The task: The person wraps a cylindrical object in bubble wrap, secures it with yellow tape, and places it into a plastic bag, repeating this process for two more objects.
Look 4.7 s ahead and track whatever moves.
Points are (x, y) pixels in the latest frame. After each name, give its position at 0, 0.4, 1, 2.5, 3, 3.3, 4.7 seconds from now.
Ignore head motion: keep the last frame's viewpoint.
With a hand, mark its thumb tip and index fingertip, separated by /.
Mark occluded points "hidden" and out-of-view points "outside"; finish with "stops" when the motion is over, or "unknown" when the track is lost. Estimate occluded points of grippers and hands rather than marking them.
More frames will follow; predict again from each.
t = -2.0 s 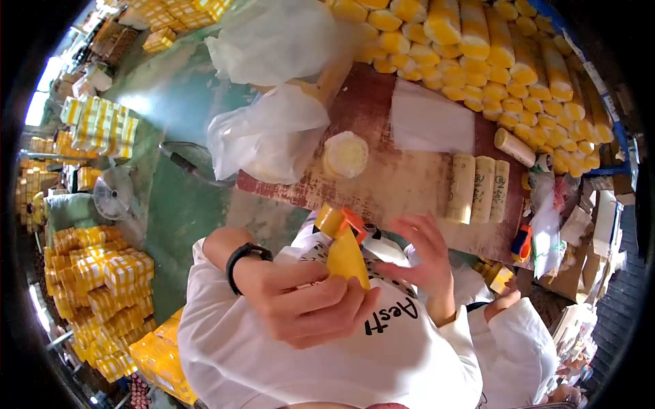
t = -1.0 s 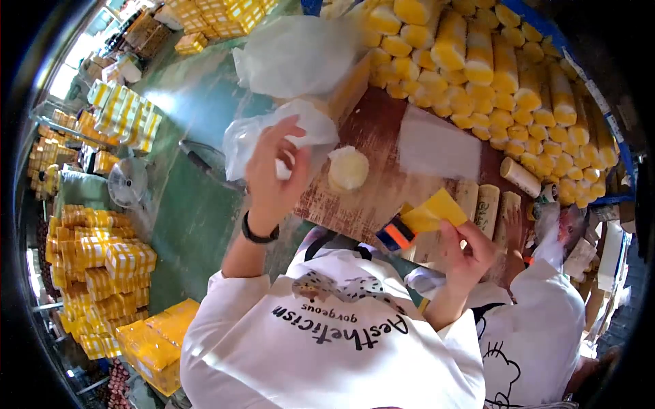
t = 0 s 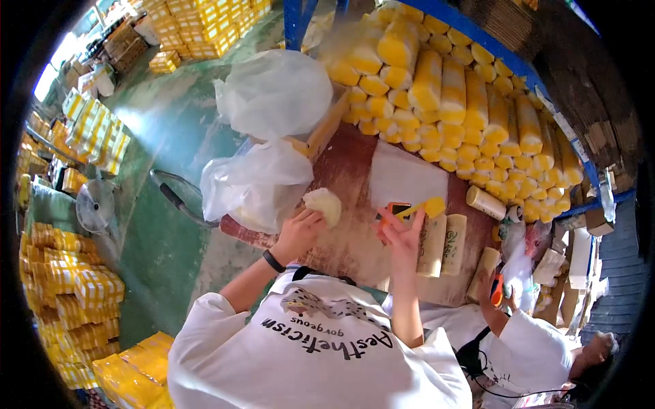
orange and blue dispenser with yellow tape: (396, 213) (380, 184) (343, 176) (388, 230) (342, 239) (321, 237) (323, 241)
left hand: (316, 231)/(322, 226) (324, 222)/(318, 206) (329, 213)/(319, 186) (327, 215)/(327, 197) (328, 214)/(326, 196) (330, 211)/(327, 191) (329, 213)/(327, 196)
right hand: (389, 226)/(420, 204) (358, 203)/(396, 178) (337, 192)/(357, 172) (408, 233)/(411, 226) (352, 240)/(352, 232) (341, 236)/(342, 231) (341, 247)/(346, 244)

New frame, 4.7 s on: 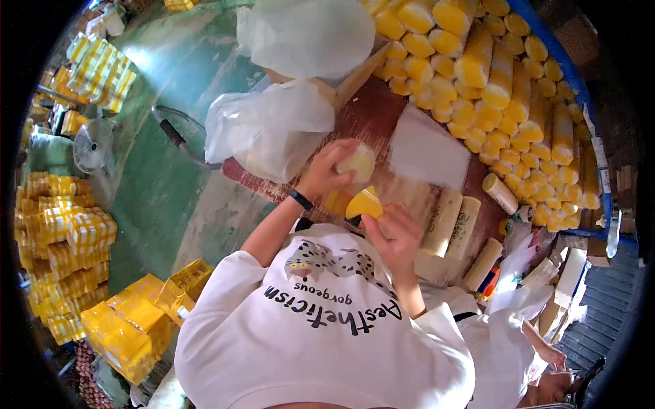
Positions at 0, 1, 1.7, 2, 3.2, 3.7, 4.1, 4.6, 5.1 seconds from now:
orange and blue dispenser with yellow tape: (348, 208) (352, 203) (349, 199) (349, 199) (350, 192) (365, 186) (360, 206) (345, 228) (370, 254)
bubble-wrapped cylinder: (355, 164) (356, 164) (347, 167) (345, 168) (346, 169) (354, 171) (349, 175) (330, 173) (334, 176)
left hand: (352, 172)/(354, 152) (353, 176)/(354, 153) (353, 177)/(356, 157) (353, 180)/(352, 159) (349, 181)/(350, 156) (352, 185)/(356, 154) (348, 188)/(341, 165) (326, 184)/(313, 177) (313, 208)/(318, 204)
right hand: (368, 217)/(374, 215) (368, 197)/(370, 187) (374, 167)/(375, 162) (376, 156)/(376, 154) (364, 149)/(367, 152) (371, 142)/(366, 134) (356, 148)/(351, 151) (340, 145)/(340, 151) (340, 148)/(342, 152)

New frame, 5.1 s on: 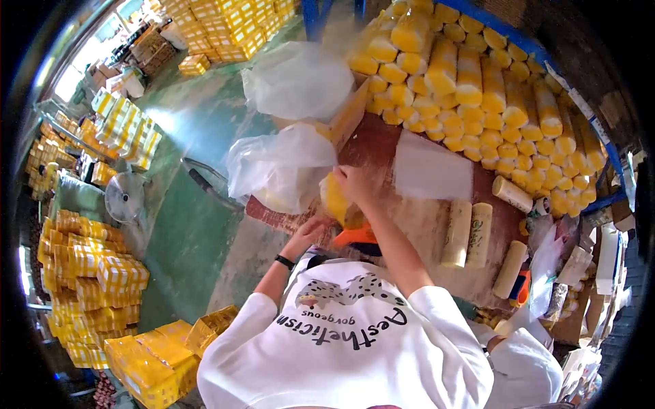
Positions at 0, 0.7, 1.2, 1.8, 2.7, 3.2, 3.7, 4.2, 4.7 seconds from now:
orange and blue dispenser with yellow tape: (357, 236) (325, 238) (326, 234) (353, 210) (382, 203) (391, 233) (410, 250) (392, 257) (386, 230)
bubble-wrapped cylinder: (335, 194) (336, 195) (337, 195) (357, 190) (355, 183) (348, 191) stops
left hand: (322, 227)/(327, 224) (256, 206)/(274, 235) (312, 189)/(320, 201) (368, 187)/(368, 173) (367, 168)/(361, 159) (368, 167)/(360, 160) (365, 172)/(363, 174) (362, 172)/(358, 174) (361, 175)/(358, 167)
right hand: (335, 168)/(339, 173) (339, 170)/(343, 170) (352, 165)/(353, 163) (346, 249)/(357, 231) (369, 233)/(367, 223) (385, 253)/(377, 259) (401, 266)/(397, 269) (385, 263)/(380, 270) (366, 230)/(367, 241)

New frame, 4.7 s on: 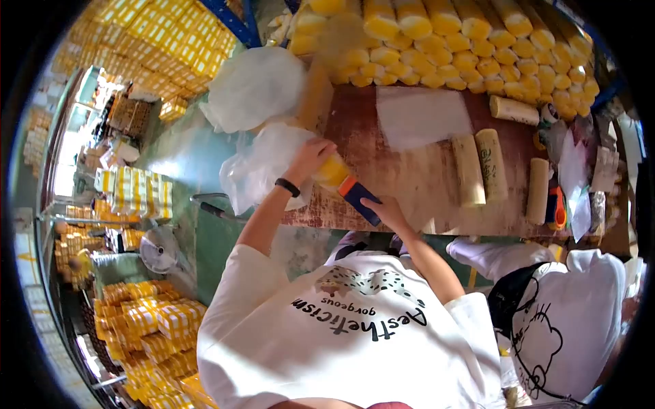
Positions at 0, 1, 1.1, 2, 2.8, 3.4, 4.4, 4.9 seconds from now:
orange and blue dispenser with yellow tape: (359, 198) (370, 203) (370, 203) (441, 194) (445, 224) (424, 222) (370, 206) (404, 190)
bubble-wrapped cylinder: (326, 170) (346, 204) (350, 209) (381, 212) (372, 212) (372, 210) (323, 197) (342, 192)
left hand: (335, 150)/(332, 144) (343, 214)/(339, 185) (355, 221)/(353, 188) (358, 223)/(360, 191) (365, 221)/(368, 211) (395, 228)/(403, 210) (308, 210)/(300, 179) (328, 205)/(323, 176)
right hand: (363, 200)/(371, 210) (373, 215)/(383, 207) (376, 214)/(385, 203) (452, 206)/(452, 211) (457, 233)/(464, 234) (428, 228)/(439, 228) (386, 210)/(393, 205) (416, 199)/(427, 194)

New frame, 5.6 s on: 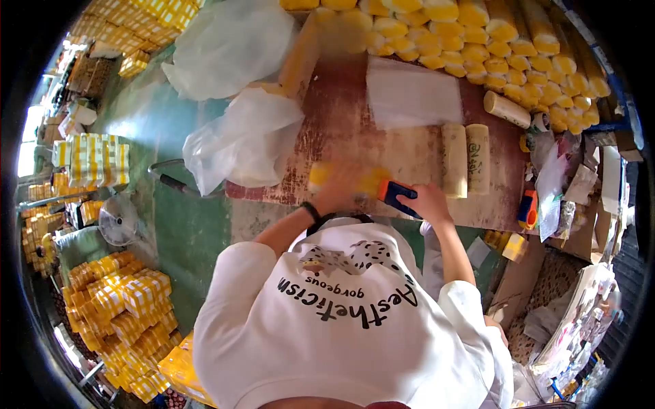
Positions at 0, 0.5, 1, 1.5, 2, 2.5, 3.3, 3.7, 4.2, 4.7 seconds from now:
orange and blue dispenser with yellow tape: (399, 196) (419, 198) (410, 195) (325, 166) (341, 167) (381, 151) (390, 158) stops
bubble-wrapped cylinder: (346, 179) (354, 180) (345, 181) (298, 171) (306, 167) (297, 171) (310, 142) (364, 94) (421, 27) outside
left hand: (359, 198)/(364, 168) (362, 194)/(370, 168) (372, 198)/(380, 161) (295, 179)/(284, 138) (307, 177)/(303, 141) (290, 160)/(277, 148) (287, 138)/(297, 130) (334, 130)/(336, 94) (349, 148)/(354, 111) (303, 145)/(304, 132)
right hand: (399, 199)/(407, 188) (420, 201)/(427, 192) (413, 198)/(419, 190) (325, 169)/(334, 170) (337, 169)/(352, 165) (373, 165)/(372, 150) (309, 114)/(303, 111) (404, 56)/(370, 56) (447, 46)/(439, 41) outside

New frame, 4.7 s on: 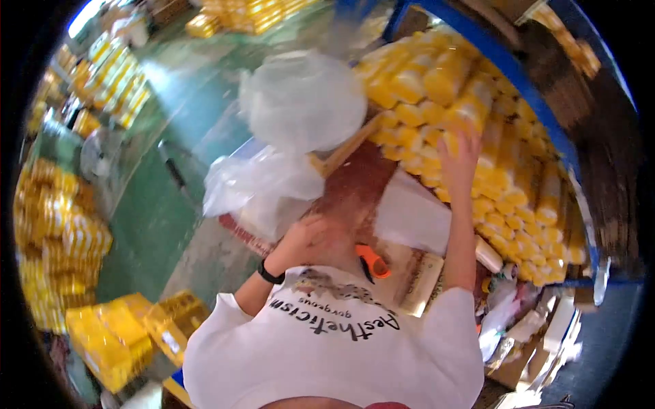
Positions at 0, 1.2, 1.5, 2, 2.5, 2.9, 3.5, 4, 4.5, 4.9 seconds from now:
orange and blue dispenser with yellow tape: (372, 262) (372, 262) (372, 262) (372, 262) (372, 262) (372, 262) (372, 262) (371, 262) (412, 271) (412, 271)
pale beige cylinder: hidden hidden hidden hidden (312, 239) (295, 260) (288, 241) (347, 230) (332, 245) (329, 258)
translucent plastic bag of cylinders: (264, 190) (283, 223) (275, 227) (294, 212) (291, 222) (301, 208) (254, 246) (262, 219) stops
left hand: (329, 240)/(334, 230) (283, 272)/(288, 262) (295, 201)/(297, 193) (319, 220)/(326, 210) (309, 247)/(324, 235) (293, 286)/(262, 215) (242, 244)/(227, 165) (350, 246)/(351, 213) (330, 261)/(339, 225) (330, 270)/(335, 242)
right hand: (439, 137)/(454, 122) (325, 249)/(322, 241) (306, 259)/(306, 253) (343, 247)/(345, 238) (330, 262)/(329, 245) (324, 266)/(334, 242) (261, 262)/(254, 243) (370, 273)/(382, 257) (394, 248)/(404, 239) (386, 233)/(391, 228)

